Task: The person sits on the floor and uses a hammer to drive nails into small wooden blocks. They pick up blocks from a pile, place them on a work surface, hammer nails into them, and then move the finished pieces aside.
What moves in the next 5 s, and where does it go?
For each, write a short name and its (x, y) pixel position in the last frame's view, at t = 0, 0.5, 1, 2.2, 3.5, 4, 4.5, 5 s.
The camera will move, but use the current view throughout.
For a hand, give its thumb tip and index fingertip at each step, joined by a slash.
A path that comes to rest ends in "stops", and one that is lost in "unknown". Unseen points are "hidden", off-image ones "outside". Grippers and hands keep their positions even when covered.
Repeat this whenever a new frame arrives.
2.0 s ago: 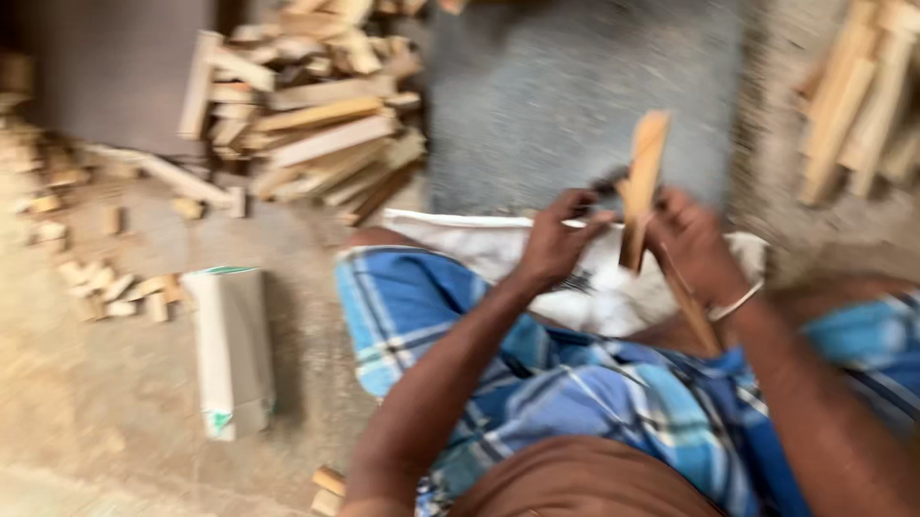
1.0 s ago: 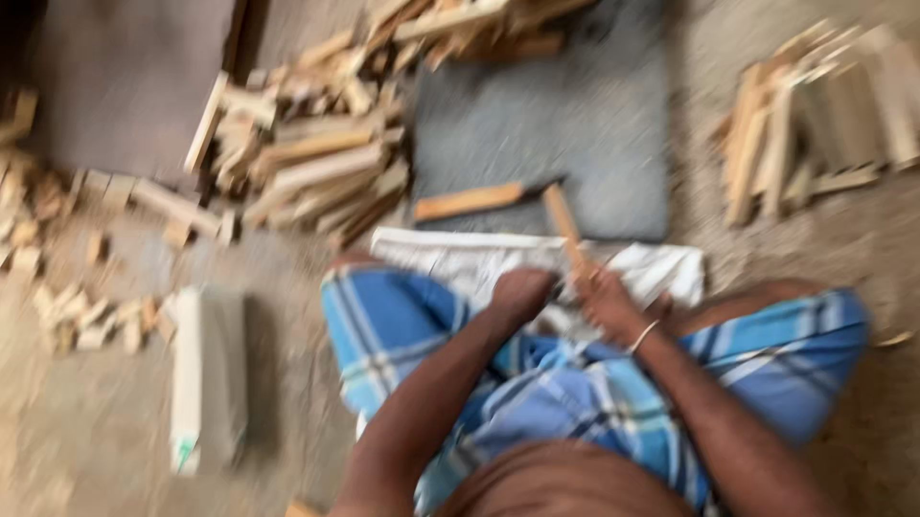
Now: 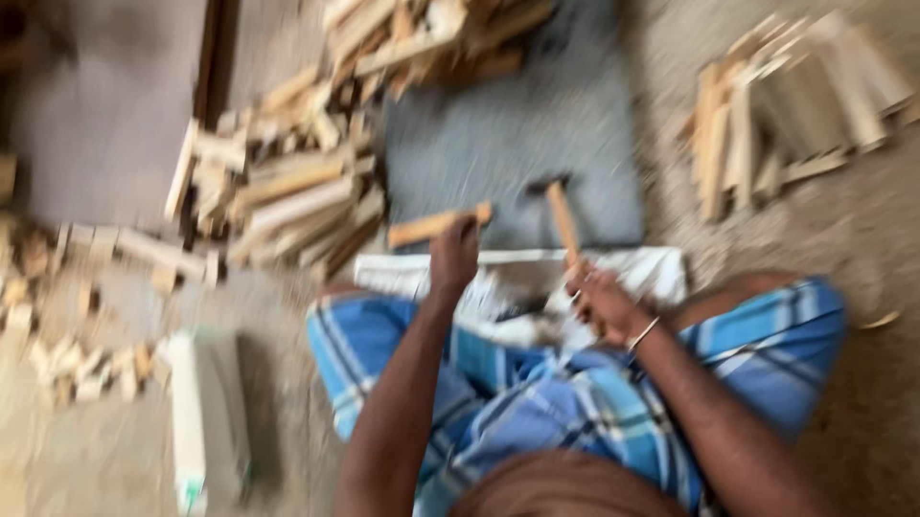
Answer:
hammer with wooden handle: (568, 240) (557, 237) (567, 226) (556, 255) (564, 249) (548, 247) (545, 241) (586, 269)
orange-brown wooden block: (438, 224) (435, 227) (439, 227) (453, 228) (441, 236) (440, 236) (443, 234) (340, 181)
left hand: (475, 229)/(473, 222) (492, 215)/(483, 193) (493, 222)/(473, 185) (542, 300)/(545, 297) (499, 224)/(494, 217) (497, 224)/(494, 218) (490, 233)/(477, 195) (388, 222)/(381, 189)
right hand: (571, 281)/(567, 274) (570, 280)/(580, 274) (582, 282)/(594, 257) (570, 294)/(577, 308) (567, 283)/(577, 300) (572, 292)/(585, 278) (569, 293)/(583, 280) (720, 194)/(753, 166)

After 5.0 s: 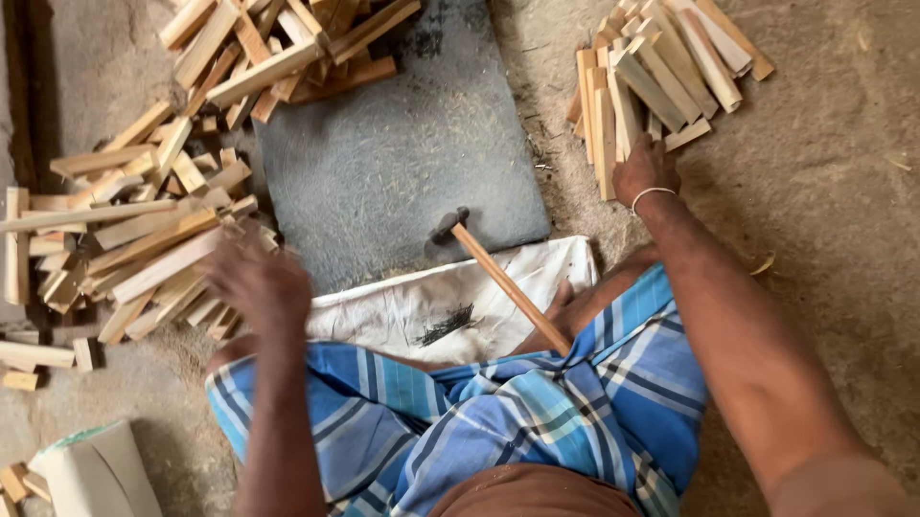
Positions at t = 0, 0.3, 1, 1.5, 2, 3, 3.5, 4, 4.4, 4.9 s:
hammer with wooden handle: (503, 280) (503, 280) (503, 280) (487, 269) (478, 260) (439, 251) (454, 245) (476, 247) (451, 267) (464, 261)
orange-brown wooden block: (218, 225) (113, 199) stops
pale cream wooden block: (624, 115) (602, 124) (341, 249) (339, 252) (339, 252) (339, 253) (341, 251) (370, 236) (347, 251) (347, 251)
left hand: (280, 260)/(263, 227) (456, 333)/(461, 314) (470, 312)/(474, 301) (439, 291)/(446, 278) (420, 289)/(424, 278) (391, 232)/(380, 206) (388, 236)/(382, 208) (341, 248)/(309, 245) (466, 315)/(469, 311) (441, 290)/(450, 278)
right hand: (610, 171)/(634, 140) (593, 158)/(599, 134) (387, 244)/(371, 235) (509, 311)/(515, 294) (488, 295)/(490, 284) (488, 293)/(496, 273) (499, 289)/(513, 275) (504, 279)/(508, 292) (489, 294)/(496, 306) (488, 291)/(500, 300)

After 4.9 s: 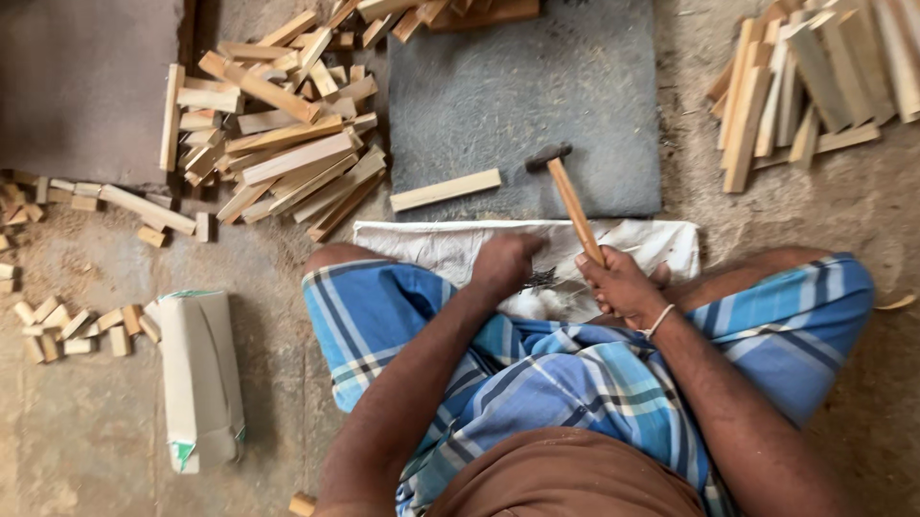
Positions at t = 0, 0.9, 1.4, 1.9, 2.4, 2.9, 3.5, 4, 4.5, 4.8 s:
hammer with wooden handle: (576, 215) (562, 199) (642, 204) (615, 223) (595, 211) (595, 211) (586, 226) (558, 194) (559, 184) (602, 205)
pale cream wooden block: (446, 190) (441, 197) (443, 196) (359, 185) hidden hidden hidden hidden hidden hidden
light tan wooden block: (746, 129) (746, 129) (746, 129) (746, 129) (736, 92) (457, 195) (446, 186) (449, 186) (449, 185) (450, 137)
left hand: (528, 249)/(540, 238) (498, 185)/(489, 163) (478, 182)/(476, 149) (417, 174)/(443, 147) (538, 288)/(549, 277) (548, 283)/(556, 277) (495, 171)/(493, 146) (507, 176)/(499, 148) (492, 180)/(485, 140) (460, 134)/(435, 114)
right hand: (578, 260)/(587, 272) (578, 261)/(591, 252) (617, 264)/(623, 248) (633, 250)/(640, 257) (734, 140)/(730, 122) (503, 182)/(500, 183) (601, 273)/(589, 275) (583, 251)/(600, 232) (589, 242)/(605, 230) (610, 250)/(613, 261)

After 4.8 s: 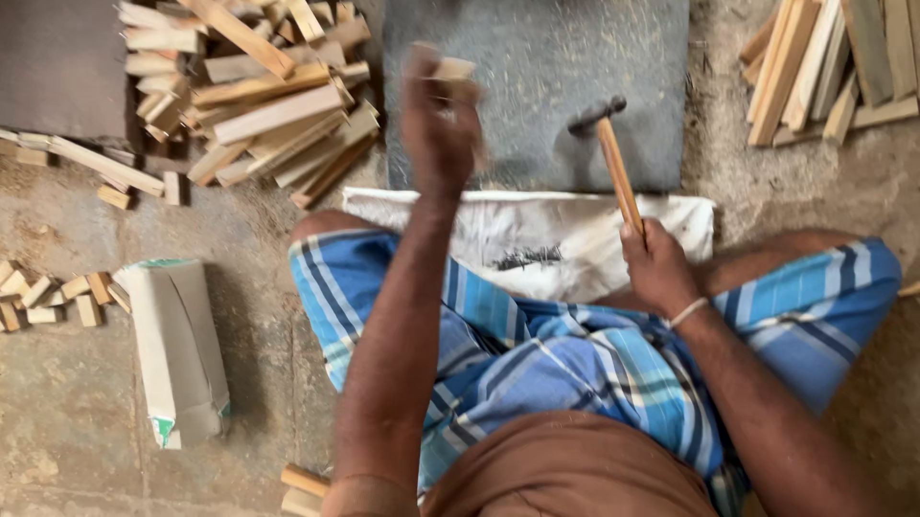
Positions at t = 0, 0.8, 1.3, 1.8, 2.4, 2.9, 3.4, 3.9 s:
hammer with wooden handle: (620, 177) (594, 185) (598, 185) (587, 170) (557, 174) (622, 225) stops
light tan wooden block: (457, 93) (449, 148) (449, 148) (445, 153) (442, 155) (199, 90) (135, 107) (135, 107)
bunch of wooden blocks: (873, 50) (873, 50) (873, 50) (873, 50) (873, 50) (873, 50) (873, 50) (832, 55)
left hand: (468, 90)/(440, 65) (540, 248)/(548, 244) (506, 144)/(508, 123) (510, 141)/(501, 109) (485, 142)/(471, 93) (325, 149)/(305, 125) (332, 228)/(291, 208) (347, 216)/(317, 192)
right hand: (621, 224)/(622, 235) (596, 227)/(599, 244) (592, 228)/(598, 243) (601, 233)/(619, 214) (588, 236)/(602, 211) (758, 143)/(844, 76) (821, 54)/outside (791, 85)/(896, 21)

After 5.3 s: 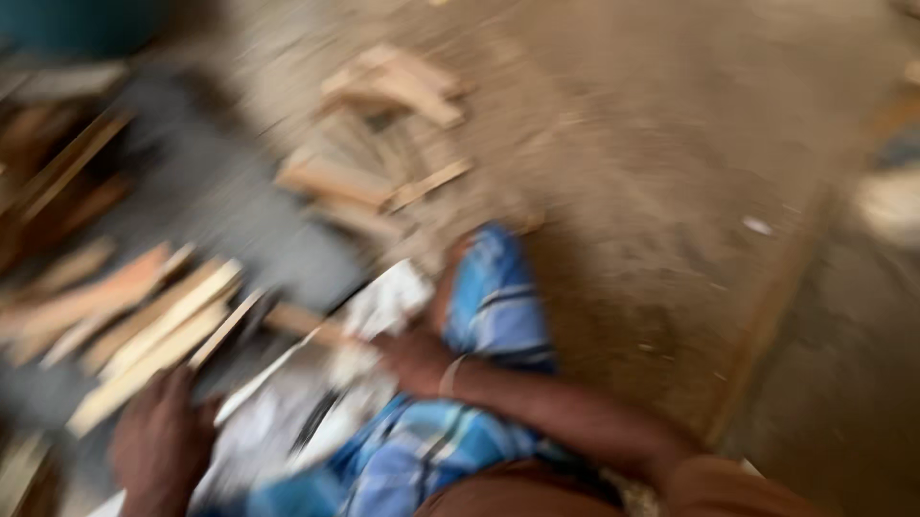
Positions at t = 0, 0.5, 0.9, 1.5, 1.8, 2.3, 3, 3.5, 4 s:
hammer with wooden handle: (316, 327) (319, 319) (313, 317) (319, 302) (322, 301) (315, 299) (305, 329) (307, 317) (306, 317)
beige and tan wooden block: hidden hidden (26, 422) (104, 421) (146, 403) stops
left hand: (213, 404)/(188, 373) (176, 340)/(180, 319) (40, 409)/(21, 388) (131, 385)/(137, 390) (177, 378)/(167, 370) (336, 389)/(338, 372) (320, 376)/(320, 358) (183, 381)/(184, 362) (215, 342)/(186, 326)
right hand: (390, 369)/(356, 335) (376, 351)/(359, 322) (358, 343)/(339, 313) (362, 325)/(341, 295) (370, 328)/(352, 299) (345, 326)/(337, 301) (337, 357)/(333, 354) stops

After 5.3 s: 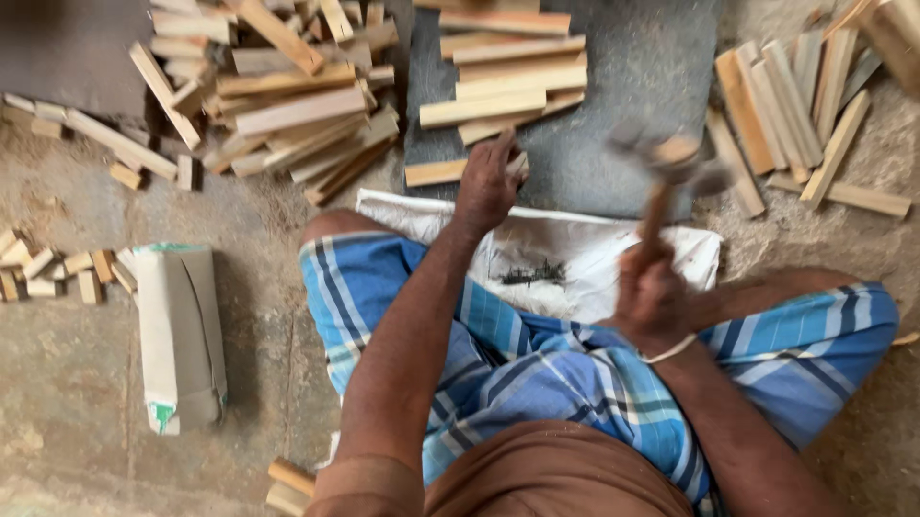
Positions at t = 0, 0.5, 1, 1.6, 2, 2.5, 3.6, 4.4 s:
hammer with wooden handle: (657, 208) (632, 216) (607, 222) (600, 206) (601, 208) (610, 204) (580, 209) (630, 198)
beige and tan wooden block: (464, 169) (491, 115) (470, 168) (470, 168) (470, 168) (470, 168) (461, 169) (427, 170)
left hand: (523, 173)/(512, 129) (499, 119)/(491, 92) (526, 240)/(543, 217) (557, 266)/(560, 258) (551, 251)/(555, 241) (522, 199)/(523, 189) (517, 160)/(514, 147) (473, 157)/(490, 146)
right hand: (619, 254)/(638, 231) (621, 260)/(623, 272) (607, 272)/(607, 279) (597, 254)/(601, 263) (596, 254)/(599, 262) (600, 252)/(599, 256) (598, 266)/(616, 251) (626, 250)/(624, 260)

